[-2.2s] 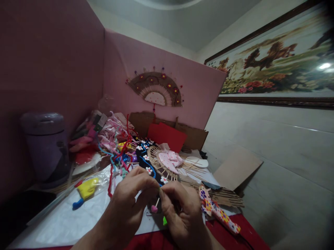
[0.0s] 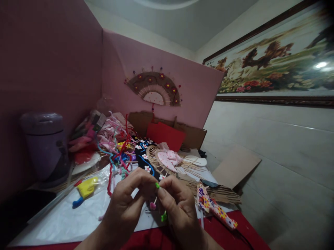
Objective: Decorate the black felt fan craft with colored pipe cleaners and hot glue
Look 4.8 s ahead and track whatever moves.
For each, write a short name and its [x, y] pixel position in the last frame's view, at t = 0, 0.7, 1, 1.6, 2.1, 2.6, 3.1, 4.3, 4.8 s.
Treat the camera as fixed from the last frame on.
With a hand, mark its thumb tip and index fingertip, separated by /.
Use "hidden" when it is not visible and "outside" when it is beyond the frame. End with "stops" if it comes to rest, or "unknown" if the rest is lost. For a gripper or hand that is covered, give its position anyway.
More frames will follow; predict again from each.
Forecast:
green pipe cleaner: [157, 185] [156, 185] [154, 186] [156, 186] [155, 191] [158, 186] [159, 190] [159, 188] [156, 192]
left hand: [151, 185]/[158, 190] [150, 181]/[154, 187] [152, 180]/[153, 187] [157, 182]/[156, 186] [150, 183]/[150, 195] [153, 184]/[156, 190] [160, 189]/[158, 191] [165, 191]/[161, 194] [151, 187]/[152, 199]
right hand: [160, 190]/[157, 198] [159, 188]/[157, 196] [158, 192]/[156, 197] [161, 191]/[158, 193] [161, 196]/[157, 199] [163, 194]/[159, 196] [161, 196]/[159, 201] [167, 193]/[162, 196] [163, 194]/[158, 197]

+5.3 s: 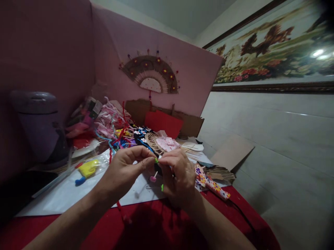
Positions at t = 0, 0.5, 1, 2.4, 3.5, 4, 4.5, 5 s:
left hand: [158, 159]/[156, 164] [154, 159]/[153, 169] [152, 160]/[151, 167] [155, 159]/[154, 166] [149, 162]/[150, 172] [153, 162]/[152, 169] [152, 161]/[157, 167] [155, 159]/[159, 157]

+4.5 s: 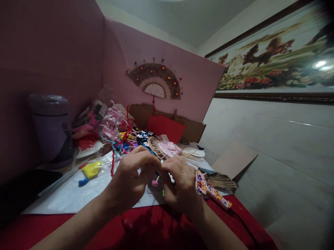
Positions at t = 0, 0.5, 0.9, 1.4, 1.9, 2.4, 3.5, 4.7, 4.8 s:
green pipe cleaner: [160, 167] [161, 163] [157, 165] [154, 161] [157, 172] [161, 169] [157, 164] [162, 170] [162, 169]
left hand: [155, 164]/[160, 170] [159, 163]/[162, 161] [154, 164]/[157, 167] [155, 162]/[153, 165] [155, 175]/[154, 180] [163, 171]/[165, 168] [157, 163]/[157, 167] [162, 169]/[165, 168] [162, 169]/[165, 167]

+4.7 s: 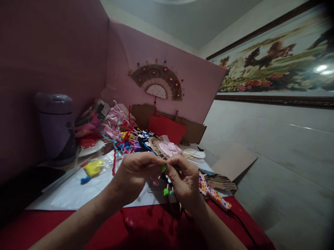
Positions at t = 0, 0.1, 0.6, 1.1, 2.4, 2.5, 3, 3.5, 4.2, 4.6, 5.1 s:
green pipe cleaner: [164, 169] [164, 168] [160, 165] [160, 163] [161, 162] [160, 162] [162, 159] [161, 163] [162, 158] stops
left hand: [164, 168]/[167, 167] [164, 168]/[167, 166] [155, 166]/[160, 168] [161, 165]/[162, 164] [159, 164]/[160, 169] [156, 164]/[158, 170] [160, 162]/[162, 164] [155, 167]/[157, 174] [164, 159]/[164, 159] [164, 157]/[165, 159] [160, 158]/[161, 154]
right hand: [165, 166]/[165, 171] [166, 166]/[164, 170] [163, 167]/[160, 168] [165, 166]/[162, 169] [165, 169]/[162, 172] [164, 169]/[161, 172] [165, 165]/[160, 162] [164, 168]/[161, 171] [163, 161]/[162, 165] [164, 159]/[164, 164] [170, 163]/[167, 160]

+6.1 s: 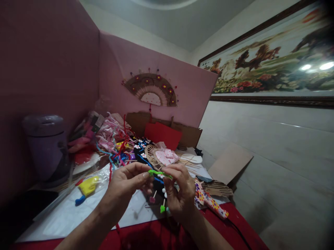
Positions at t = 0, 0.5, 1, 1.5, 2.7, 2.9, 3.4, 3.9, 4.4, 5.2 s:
green pipe cleaner: [155, 173] [154, 173] [152, 179] [156, 179] [153, 174] [147, 174] [138, 168] [139, 167] [141, 167] [146, 167]
left hand: [152, 173]/[152, 171] [154, 175]/[153, 173] [156, 181]/[155, 173] [159, 181]/[155, 184] [154, 176]/[154, 177] [149, 175]/[147, 174] [139, 165]/[136, 170] [138, 165]/[135, 173] [143, 165]/[142, 166] [147, 169]/[147, 171]
right hand: [167, 179]/[162, 173] [164, 179]/[158, 173] [162, 187]/[154, 184] [164, 184]/[158, 183] [157, 180]/[155, 185] [150, 178]/[149, 184] [141, 170]/[141, 178] [141, 175]/[138, 183] [145, 171]/[145, 176] [151, 174]/[149, 174]

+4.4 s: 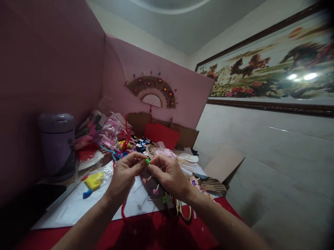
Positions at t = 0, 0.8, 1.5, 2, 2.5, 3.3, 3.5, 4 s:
green pipe cleaner: [147, 162] [151, 162] [151, 162] [150, 161] [149, 161] [152, 168] [154, 171] [155, 176]
left hand: [150, 160]/[148, 161] [153, 163]/[152, 166] [153, 162]/[150, 169] [154, 162]/[149, 168] [152, 160]/[148, 168] [154, 168]/[147, 175] [155, 170]/[148, 176] [158, 177]/[150, 185]
right hand: [150, 166]/[150, 170] [156, 168]/[154, 169] [154, 169]/[154, 173] [153, 169]/[153, 174] [153, 171]/[151, 173] [158, 163]/[155, 169] [157, 163]/[153, 170] [149, 168]/[151, 173]

